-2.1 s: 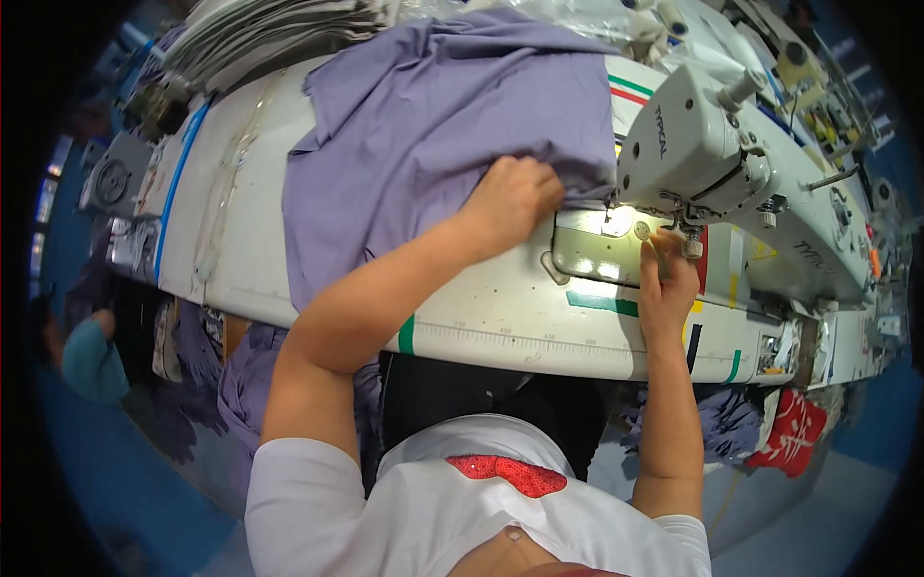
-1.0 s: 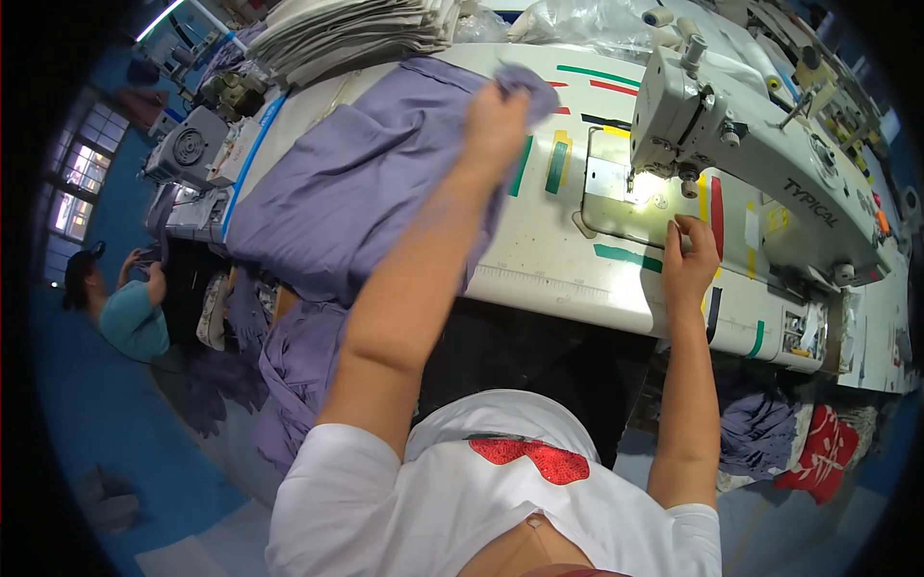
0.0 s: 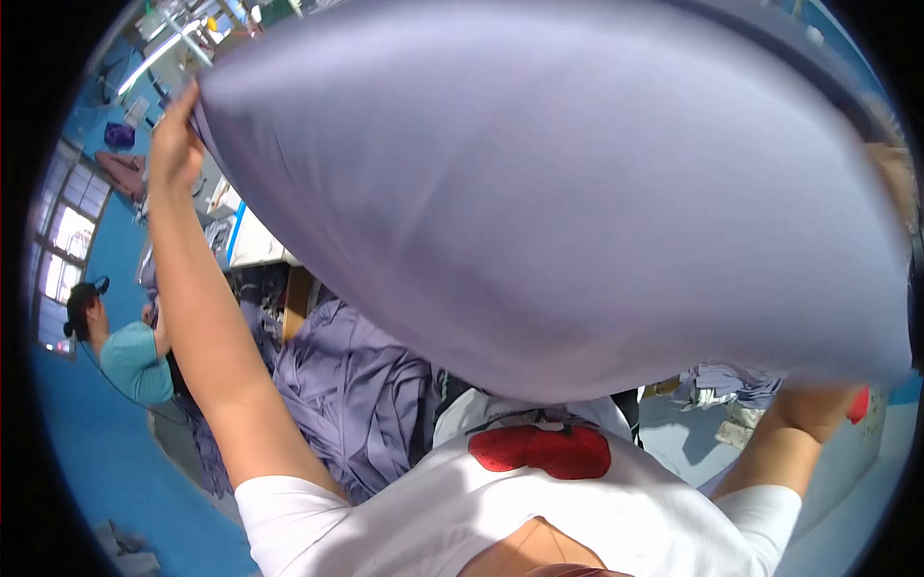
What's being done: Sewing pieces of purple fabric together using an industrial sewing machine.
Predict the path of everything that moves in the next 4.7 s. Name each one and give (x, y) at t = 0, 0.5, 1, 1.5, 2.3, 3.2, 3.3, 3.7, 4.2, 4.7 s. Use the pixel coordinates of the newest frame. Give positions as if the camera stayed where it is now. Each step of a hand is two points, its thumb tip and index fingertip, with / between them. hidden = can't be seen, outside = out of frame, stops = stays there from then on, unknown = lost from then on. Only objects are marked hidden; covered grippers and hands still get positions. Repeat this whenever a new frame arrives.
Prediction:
large purple fabric piece: (549, 202) (499, 238) (537, 205) (540, 207) (490, 245) (549, 218) (550, 217) (549, 207) stops
left hand: (192, 85)/(209, 80) (372, 150)/(360, 133) (566, 168)/(562, 174) (553, 168)/(552, 174) (287, 183)/(296, 190) (597, 171)/(585, 180) (598, 171)/(585, 182) (606, 177)/(587, 189) (603, 186)/(593, 187) (593, 178)/(585, 183)

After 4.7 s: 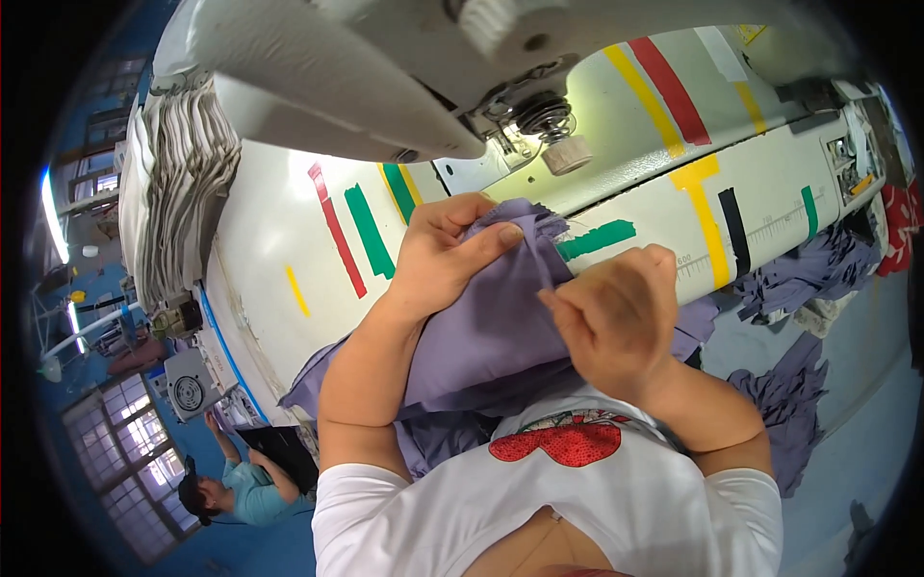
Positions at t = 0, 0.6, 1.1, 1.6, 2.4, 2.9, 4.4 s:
large purple fabric piece: (476, 339) (476, 330) (421, 310) (413, 309) (402, 278) (400, 275) (453, 294)
left hand: (516, 228)/(509, 238) (529, 217)/(524, 207) (551, 259)/(540, 194) (553, 267)/(537, 186) (531, 240)/(516, 173) (526, 237)/(515, 167) (400, 393)/(401, 372)
right hand: (556, 296)/(569, 290) (557, 198)/(566, 178) (551, 165)/(560, 155) (573, 186)/(546, 165) (553, 165)/(527, 147) (583, 166)/(569, 146) (601, 316)/(606, 301)

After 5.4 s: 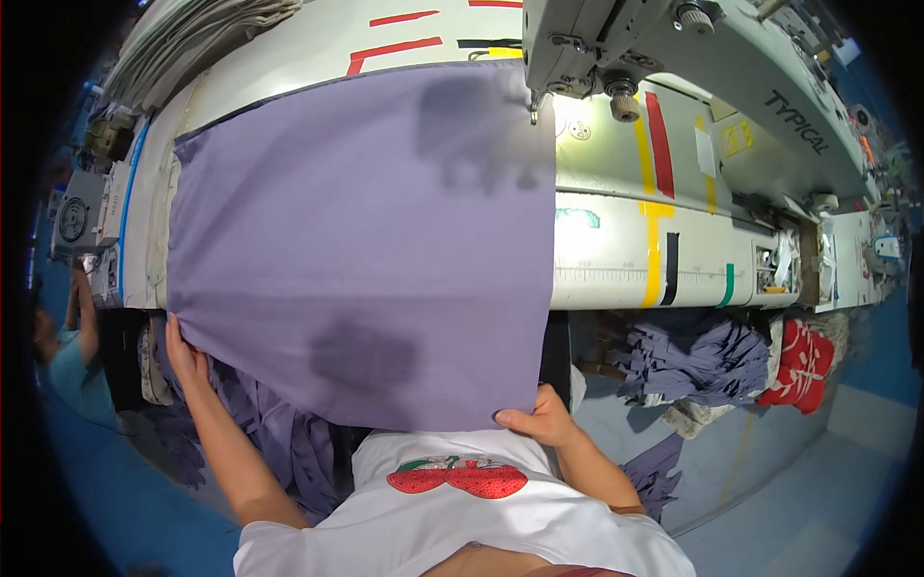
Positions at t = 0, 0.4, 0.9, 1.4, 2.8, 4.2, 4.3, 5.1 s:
large purple fabric piece: (368, 238) (372, 222) (372, 204) (375, 182) (390, 132) (396, 53) (397, 52) (390, 40)
left hand: (172, 312)/(180, 303) (154, 288)/(162, 282) (157, 216)/(165, 219) (163, 158)/(165, 151) (338, 79)/(315, 50) (488, 204)/(522, 146) (489, 204)/(523, 147) (477, 176)/(514, 120)
right hand: (497, 415)/(498, 421) (497, 410)/(494, 413) (498, 409)/(495, 410) (497, 397)/(497, 401) (521, 345)/(510, 321) (523, 218)/(538, 155) (523, 218)/(538, 155) (543, 205)/(556, 160)

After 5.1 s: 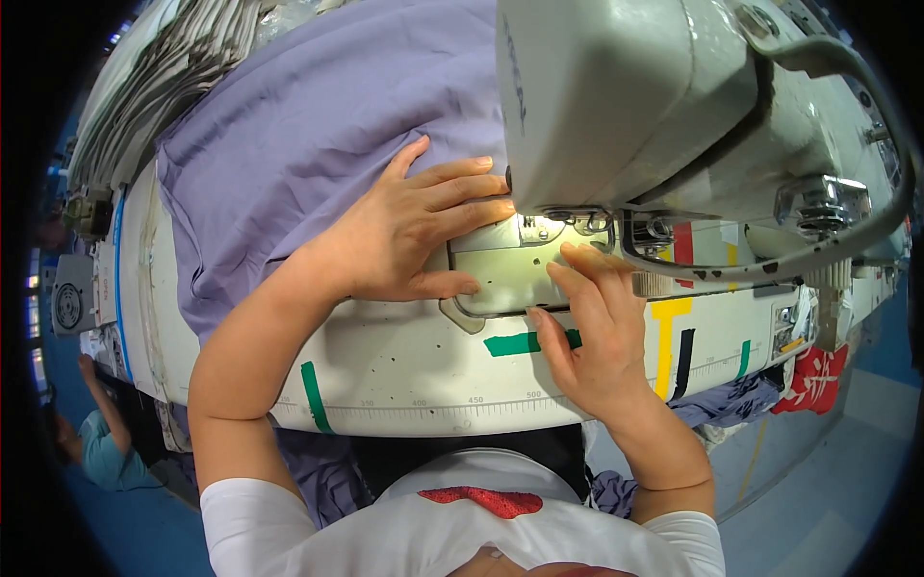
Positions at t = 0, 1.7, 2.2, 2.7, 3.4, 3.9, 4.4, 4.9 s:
large purple fabric piece: (325, 137) outside outside hidden hidden hidden hidden hidden
large purple fabric piece: hidden (325, 481) (325, 481) (308, 466) (304, 521) outside outside (332, 425)
left hand: (464, 288)/(502, 211) outside (303, 517)/(294, 521) (291, 479)/(291, 480) (345, 537)/(298, 529) outside/(214, 573) unknown
right hand: (541, 317)/(554, 268) (568, 247)/(567, 230) (603, 272)/(602, 252) (511, 441)/(505, 436) (264, 512)/(261, 505) (283, 375)/(248, 315) (740, 467)/(748, 430) (682, 373)/(680, 366)

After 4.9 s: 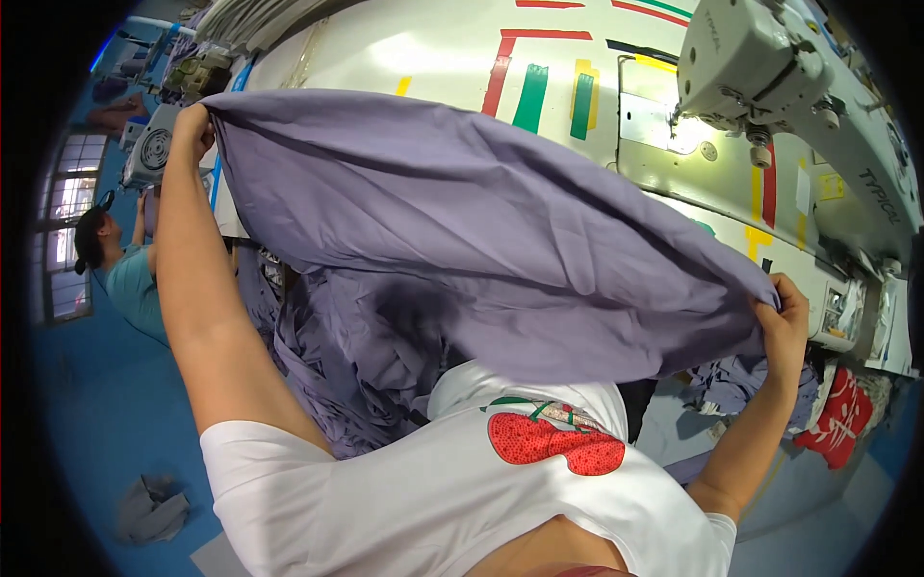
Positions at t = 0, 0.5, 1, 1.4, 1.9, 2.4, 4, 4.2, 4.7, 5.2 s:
large purple fabric piece: (484, 245) (456, 202) (488, 209) (479, 178) (488, 183) (509, 169) (512, 169) (521, 170) (525, 168) (526, 177)
left hand: (204, 107)/(209, 108) (189, 104)/(194, 99) (374, 122)/(348, 89) (385, 100)/(374, 67) (643, 149)/(677, 149) (625, 73)/(644, 71) (603, 43)/(609, 40) (598, 46)/(601, 37) (607, 29)/(651, 30) (596, 45)/(601, 44)
right hand: (756, 302)/(755, 296) (750, 256)/(752, 242) (737, 262)/(747, 233) (614, 268)/(629, 227) (648, 229)/(665, 212) (670, 242)/(675, 231) (671, 280)/(673, 263) (692, 276)/(695, 264) (699, 269)/(702, 264) (703, 271)/(706, 268)

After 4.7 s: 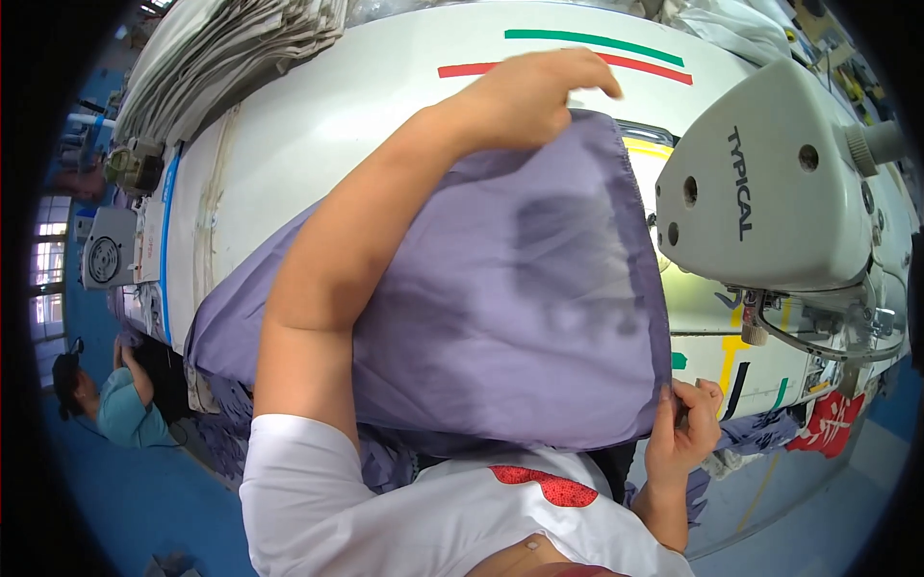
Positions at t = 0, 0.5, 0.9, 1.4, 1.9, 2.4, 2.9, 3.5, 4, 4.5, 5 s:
large purple fabric piece: (469, 296) (471, 304) (449, 312) (446, 313) (460, 352) (489, 414) (507, 388) (506, 369) (445, 454) (391, 377) (480, 353)
left hand: (559, 99)/(618, 95) (544, 123)/(552, 120) (502, 126)/(508, 121) (487, 123)/(497, 127) (535, 214)/(508, 129) (610, 387)/(641, 299) (614, 361)/(640, 272) (375, 341)/(366, 316) (335, 429)/(320, 409) (104, 371)/(112, 359) (471, 340)/(506, 290)
right hand: (669, 391)/(671, 388) (673, 392)/(676, 390) (670, 403)/(672, 396) (649, 414)/(646, 402) (637, 434)/(631, 428) (638, 355)/(656, 307) (646, 326)/(664, 276) (619, 455)/(637, 440) (443, 413)/(425, 403) (569, 342)/(570, 333) (598, 462)/(597, 458)

